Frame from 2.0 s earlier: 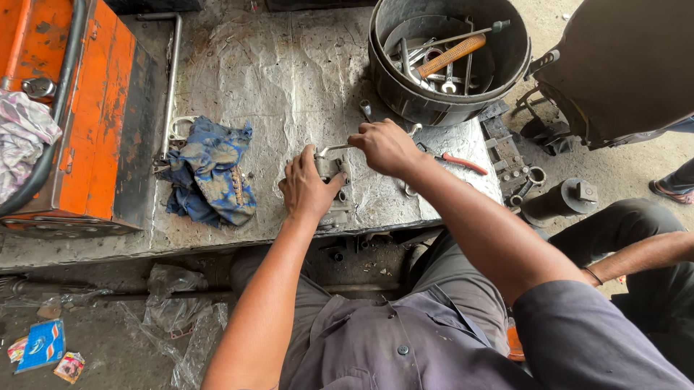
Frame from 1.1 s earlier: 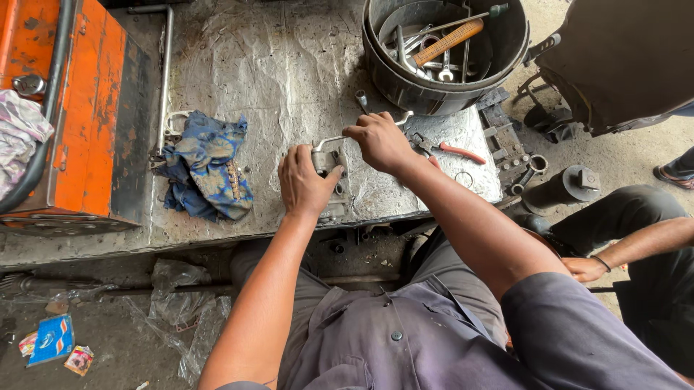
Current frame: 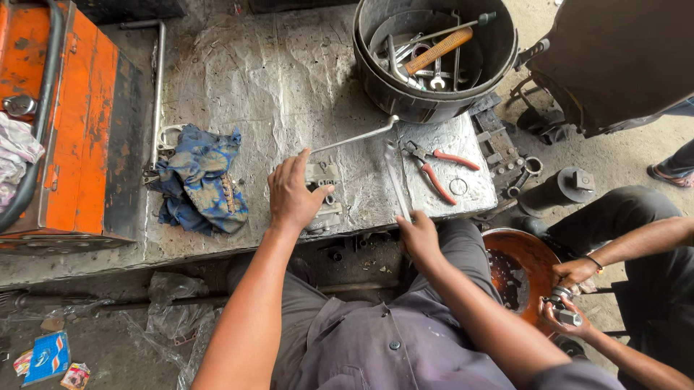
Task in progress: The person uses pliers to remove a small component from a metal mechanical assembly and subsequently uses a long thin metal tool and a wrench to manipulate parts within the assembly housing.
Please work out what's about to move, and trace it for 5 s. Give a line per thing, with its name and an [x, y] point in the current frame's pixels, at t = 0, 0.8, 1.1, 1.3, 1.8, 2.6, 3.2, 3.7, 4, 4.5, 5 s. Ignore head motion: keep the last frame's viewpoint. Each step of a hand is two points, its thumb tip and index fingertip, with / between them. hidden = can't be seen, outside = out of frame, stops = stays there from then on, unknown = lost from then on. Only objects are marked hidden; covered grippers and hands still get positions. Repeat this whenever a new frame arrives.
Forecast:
offset ring wrench: [352, 139] [339, 136] [339, 138] [340, 140] [327, 147] [325, 147] [334, 135] [343, 132] [344, 128] stops
long L-shaped socket wrench: [398, 190] [376, 144] [369, 159] [366, 167] [363, 169] [370, 151] [363, 157] [363, 157] [363, 157] [397, 165] [369, 132]
left hand: [332, 189]/[303, 149] [324, 184]/[298, 144] [323, 186]/[296, 148] [324, 187]/[302, 149] [323, 184]/[298, 148] [320, 187]/[293, 149] [323, 188]/[277, 141] [322, 186]/[293, 146] [325, 186]/[292, 146] [323, 185]/[293, 145] [328, 183]/[304, 142]
right hand: [399, 213]/[400, 217] [378, 170]/[374, 184] [484, 133]/[464, 135] [383, 180]/[379, 194] [371, 181]/[369, 199] [380, 168]/[387, 166] [337, 132]/[327, 133] [346, 130]/[329, 132] [368, 144]/[372, 144] [405, 188]/[402, 200] [378, 162]/[379, 174]

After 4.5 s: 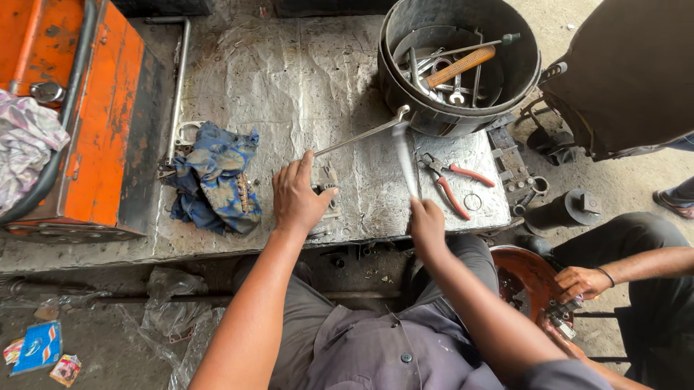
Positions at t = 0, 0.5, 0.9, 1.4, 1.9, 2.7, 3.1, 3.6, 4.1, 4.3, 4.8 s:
offset ring wrench: [360, 135] [364, 139] [376, 147] [367, 142] [359, 137] [342, 156] [336, 152] [342, 168] [346, 173] [354, 175] [354, 165]
long L-shaped socket wrench: [410, 177] [388, 144] [440, 111] [472, 97] [443, 100] [379, 172] [371, 170] [387, 158] stops
metal mechanical assembly housing: [321, 198] [324, 201] [327, 199] [321, 198] [323, 199] [319, 201] [317, 195] [306, 204] [297, 208] [300, 207] [301, 205]
left hand: [335, 192]/[308, 151] [339, 191]/[319, 149] [338, 191]/[327, 150] [332, 188]/[318, 152] [332, 188]/[311, 150] [328, 189]/[312, 155] [326, 189]/[307, 155] [323, 194]/[307, 151] [311, 193]/[288, 155] [318, 191]/[287, 154] [322, 191]/[295, 152]
right hand: [414, 199]/[411, 212] [392, 173]/[392, 184] [432, 192]/[420, 196] [447, 173]/[424, 192] [429, 171]/[411, 184] [382, 185]/[378, 199] [374, 187]/[371, 203] [389, 184]/[396, 178] [351, 181]/[349, 177] [364, 180]/[355, 172] [348, 168]/[352, 173]

